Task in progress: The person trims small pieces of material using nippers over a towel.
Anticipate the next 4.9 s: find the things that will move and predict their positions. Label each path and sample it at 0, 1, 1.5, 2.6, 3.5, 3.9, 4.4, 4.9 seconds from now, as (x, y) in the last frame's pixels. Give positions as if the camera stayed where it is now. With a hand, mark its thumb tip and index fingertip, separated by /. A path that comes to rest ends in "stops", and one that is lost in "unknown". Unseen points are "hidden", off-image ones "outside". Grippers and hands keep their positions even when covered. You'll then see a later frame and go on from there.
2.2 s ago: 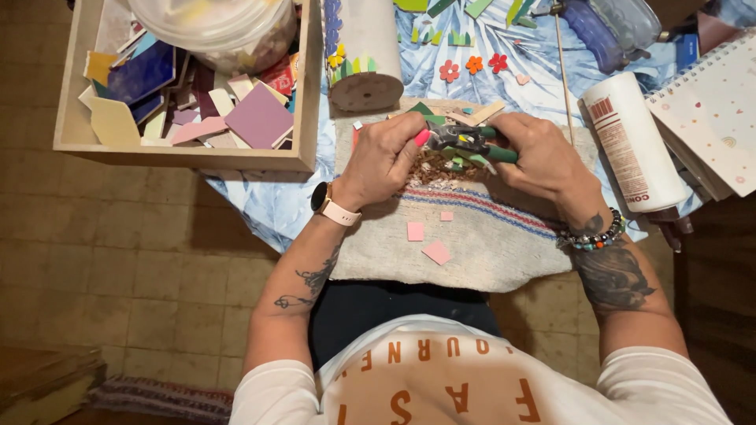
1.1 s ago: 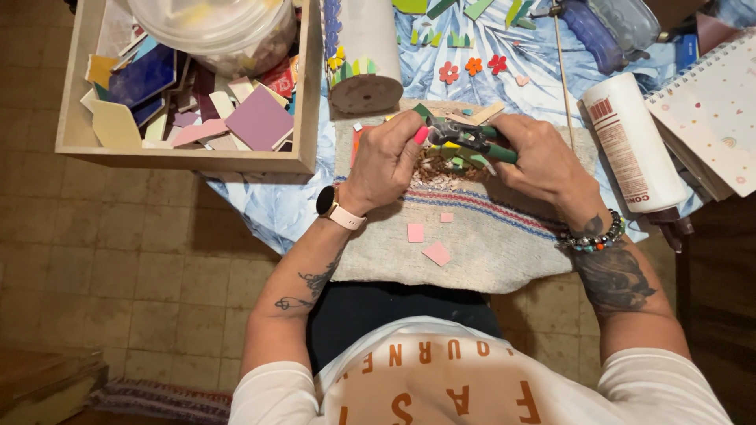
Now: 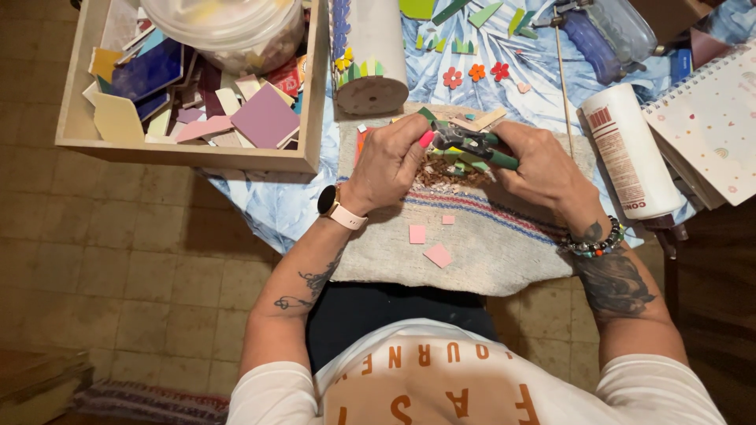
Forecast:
green-handled tile nippers: (470, 142) (468, 140) (470, 142) (470, 142) (467, 139) (459, 204) (468, 196) (475, 193)
tiny pink tile petal: hidden (433, 138) (432, 139) (434, 137) (427, 130) (438, 135) (451, 141) (465, 147)
left hand: (427, 135)/(428, 148) (425, 137)/(428, 145) (426, 135)/(428, 146) (424, 135)/(428, 147) (422, 131)/(426, 138) (425, 135)/(425, 149) (432, 143)/(428, 158) (452, 156)/(452, 165)
right hand: (491, 164)/(490, 146) (492, 162)/(488, 137) (490, 160)/(486, 144) (491, 164)/(485, 143) (483, 163)/(480, 135) (466, 231)/(485, 179) (469, 228)/(494, 171) (474, 186)/(476, 153)

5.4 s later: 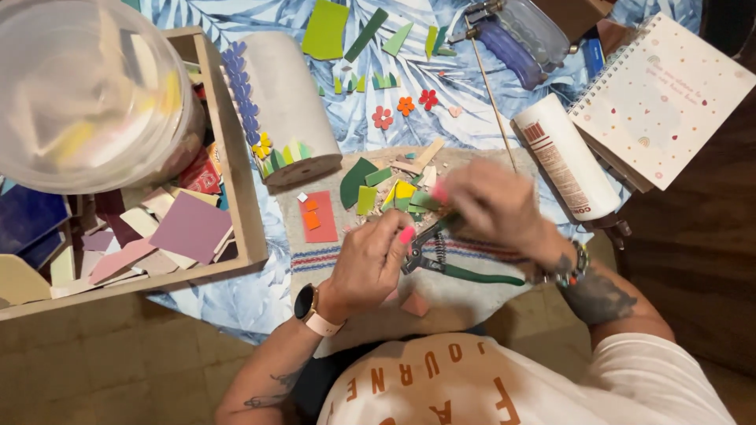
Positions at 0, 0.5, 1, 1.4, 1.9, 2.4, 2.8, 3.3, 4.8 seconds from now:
green-handled tile nippers: (441, 249) (441, 249) (441, 249) (441, 249) (441, 249) (441, 249) (441, 249) (441, 249) (540, 240)
left hand: (408, 232)/(414, 235) (416, 243)/(415, 236) (415, 243)/(416, 240) (417, 241)/(416, 243) (416, 241)/(415, 244) (416, 244)/(414, 247) (417, 242)/(414, 246) (408, 258)/(403, 253) (366, 315)/(365, 300)
right hand: (447, 188)/(443, 191) (457, 123)/(459, 121) (461, 126)/(470, 123) (458, 122)/(470, 124) (458, 124)/(471, 125) (456, 123)/(472, 127) (457, 122)/(472, 126) (462, 162)/(472, 149) (578, 288)/(569, 282)

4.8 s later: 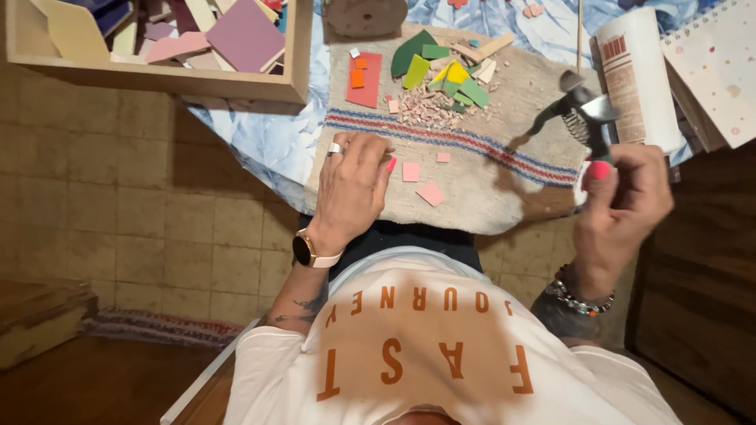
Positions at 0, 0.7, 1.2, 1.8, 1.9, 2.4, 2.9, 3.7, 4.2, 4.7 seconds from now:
green-handled tile nippers: (582, 120) (543, 113) (541, 112) (526, 110) (524, 106) (511, 122) (519, 114) (465, 111) (464, 116) (461, 121)
pink square tile: (411, 171) (411, 171) (411, 171) (411, 182) (409, 176) (409, 135) (410, 123) stops
left hand: (384, 165)/(388, 147) (384, 178)/(390, 170) (398, 181)/(402, 155) (407, 185)/(408, 178) (410, 179)/(407, 173) (409, 146)/(414, 127) (415, 139)/(413, 104) (399, 134)/(397, 101) (401, 136)/(400, 105) (405, 136)/(401, 110)
right hand: (607, 157)/(598, 167) (574, 141)/(568, 151) (566, 146)/(552, 158) (554, 143)/(537, 150) (550, 141)/(535, 155) (511, 154)/(509, 133) (510, 157)/(498, 158) (492, 140)/(495, 108) (499, 145)/(492, 112) (497, 149)/(492, 118)

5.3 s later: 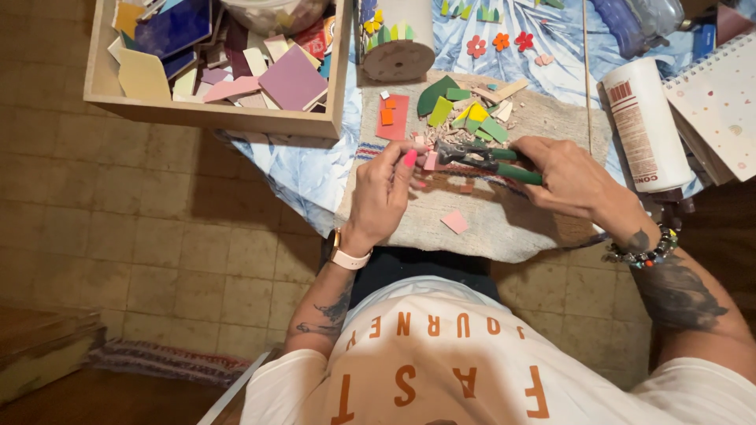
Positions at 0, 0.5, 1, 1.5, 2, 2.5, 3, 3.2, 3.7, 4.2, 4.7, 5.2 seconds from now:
green-handled tile nippers: (481, 158) (470, 172) (486, 134) (519, 91) (530, 85) (509, 79) (501, 92) (497, 106) (491, 109) stops
pink square tile: (430, 161) (423, 173) (428, 164) (470, 134) (445, 156) (422, 178) stops
small pink tile fragment: hidden hidden hidden hidden (473, 126) (463, 105) (452, 83) (454, 94) (450, 99) hidden hidden hidden
left hand: (412, 156)/(424, 152) (423, 166)/(423, 170) (428, 155)/(428, 173) (462, 125)/(469, 145) (460, 118)/(467, 138) (460, 101)/(464, 119) (443, 77)/(443, 94) (442, 87)/(455, 91) (446, 91)/(458, 86) (448, 94)/(453, 105) (449, 95)/(451, 103) (450, 96)/(458, 96)
right hand: (514, 178)/(514, 159) (501, 187)/(499, 170) (491, 172)/(503, 145) (472, 141)/(490, 113) (469, 135)/(484, 112) (498, 110)/(503, 98) (529, 121)/(516, 95) (513, 130)/(511, 101) (508, 132)/(507, 100) (511, 130)/(517, 111) (511, 134)/(510, 104) (510, 134)/(507, 106)

